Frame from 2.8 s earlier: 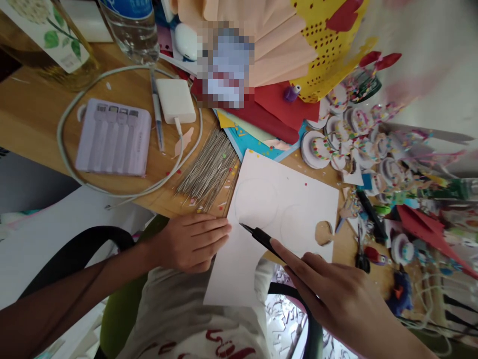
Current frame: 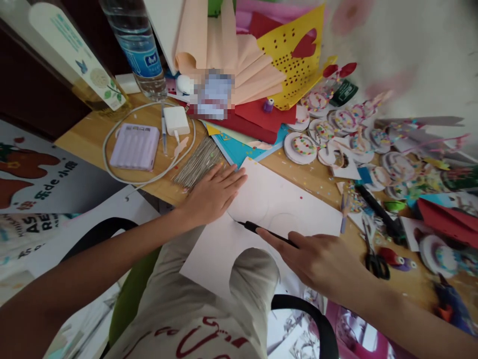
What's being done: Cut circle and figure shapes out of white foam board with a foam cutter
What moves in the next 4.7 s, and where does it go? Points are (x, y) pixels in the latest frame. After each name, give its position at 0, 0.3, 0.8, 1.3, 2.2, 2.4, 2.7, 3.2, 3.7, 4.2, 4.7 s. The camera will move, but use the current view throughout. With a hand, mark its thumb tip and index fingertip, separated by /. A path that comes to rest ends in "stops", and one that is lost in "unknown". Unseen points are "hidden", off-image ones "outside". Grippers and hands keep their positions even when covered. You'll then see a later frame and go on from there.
large white foam board with drawn circles: (265, 214) (265, 212) (266, 213) (263, 212) (264, 222) (266, 229) (263, 237) (260, 221) (259, 221) (260, 223) (259, 227)
black utility knife: (270, 235) (275, 235) (281, 235) (286, 230) (350, 200) (344, 237) (299, 258) (251, 250) (249, 248) (247, 249) (244, 254)
left hand: (237, 193)/(248, 177) (237, 193)/(249, 177) (237, 193)/(249, 178) (237, 193)/(249, 177) (237, 192)/(248, 177) (245, 200)/(249, 178) (225, 239)/(245, 186) stops
right hand: (292, 246)/(261, 229) (291, 247)/(264, 228) (309, 243)/(269, 229) (309, 236)/(274, 227) (359, 216)/(336, 183) (352, 251)/(334, 214) (308, 272)/(293, 232) (259, 263)/(247, 229) (256, 262)/(246, 226) (255, 261)/(244, 226) (251, 267)/(242, 232)

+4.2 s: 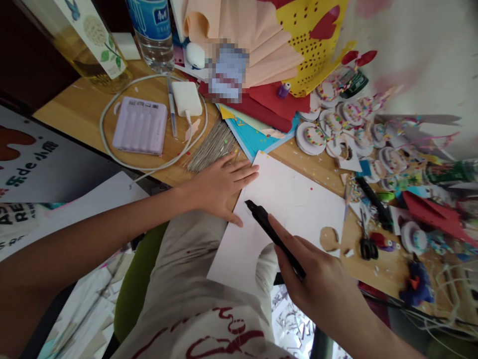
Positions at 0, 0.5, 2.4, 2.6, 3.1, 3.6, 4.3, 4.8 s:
large white foam board with drawn circles: (278, 211) (277, 215) (290, 223) (298, 227) (293, 240) (292, 236) (292, 240) (290, 249)
black utility knife: (275, 237) (270, 242) (403, 234) (376, 224) (305, 185) (306, 183) (328, 194) (309, 288)
left hand: (244, 227)/(260, 175) (245, 226)/(260, 174) (248, 223)/(266, 175) (258, 208)/(252, 183) (254, 260)/(248, 251) (255, 245)/(253, 241) (269, 258)/(258, 255) (258, 274)/(249, 270)
right hand: (283, 248)/(270, 214) (278, 254)/(266, 221) (401, 249)/(396, 214) (372, 234)/(364, 219) (302, 195)/(302, 188) (301, 195)/(302, 188) (325, 211)/(318, 199) (320, 307)/(308, 274)

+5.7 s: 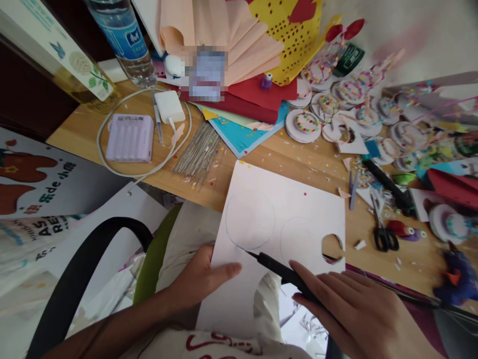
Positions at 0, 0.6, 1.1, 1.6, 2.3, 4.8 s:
black utility knife: (294, 278) (295, 281) (296, 279) (286, 279) (280, 270) hidden
right hand: (304, 296)/(291, 265) (307, 297)/(293, 267) (310, 294)/(295, 267) (326, 310)/(292, 272) (317, 284)/(282, 256) unknown

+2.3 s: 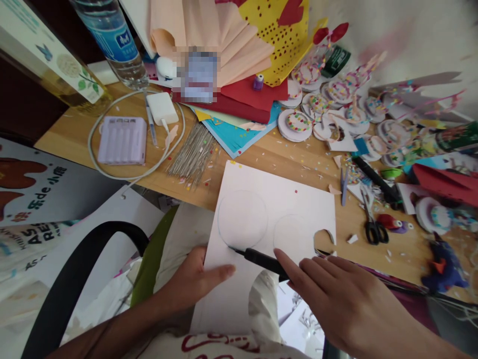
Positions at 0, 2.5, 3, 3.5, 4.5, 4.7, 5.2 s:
large white foam board with drawn circles: (269, 239) hidden hidden (266, 124) (307, 262) (265, 331) (265, 331)
black utility knife: (275, 266) hidden outside outside outside (419, 196) (353, 208)
small white foam board offcut with curved edge: hidden hidden hidden hidden (201, 183) (214, 205) (230, 205)

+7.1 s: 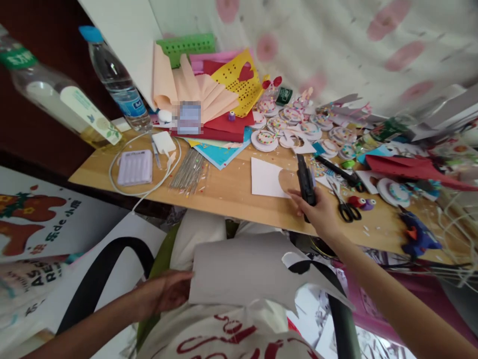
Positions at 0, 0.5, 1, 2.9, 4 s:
large white foam board with drawn circles: (254, 271) (252, 252) (248, 210) hidden (251, 181)
black utility knife: (305, 183) (384, 187) outside (363, 182) (289, 185)
right hand: (290, 196)/(300, 195) (358, 196)/(358, 199) (476, 176)/(476, 198) (396, 181)/(371, 179) (262, 177)/(266, 172)

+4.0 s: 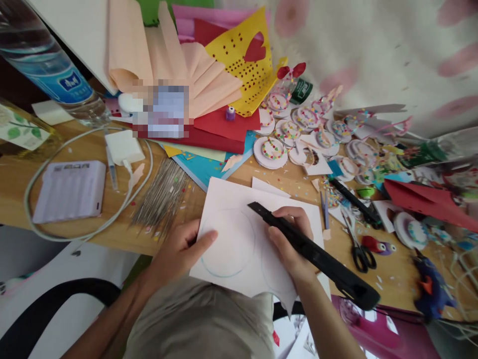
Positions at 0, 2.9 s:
black utility knife: (314, 255) (324, 267)
right hand: (270, 227)/(276, 217) (272, 235)/(277, 228)

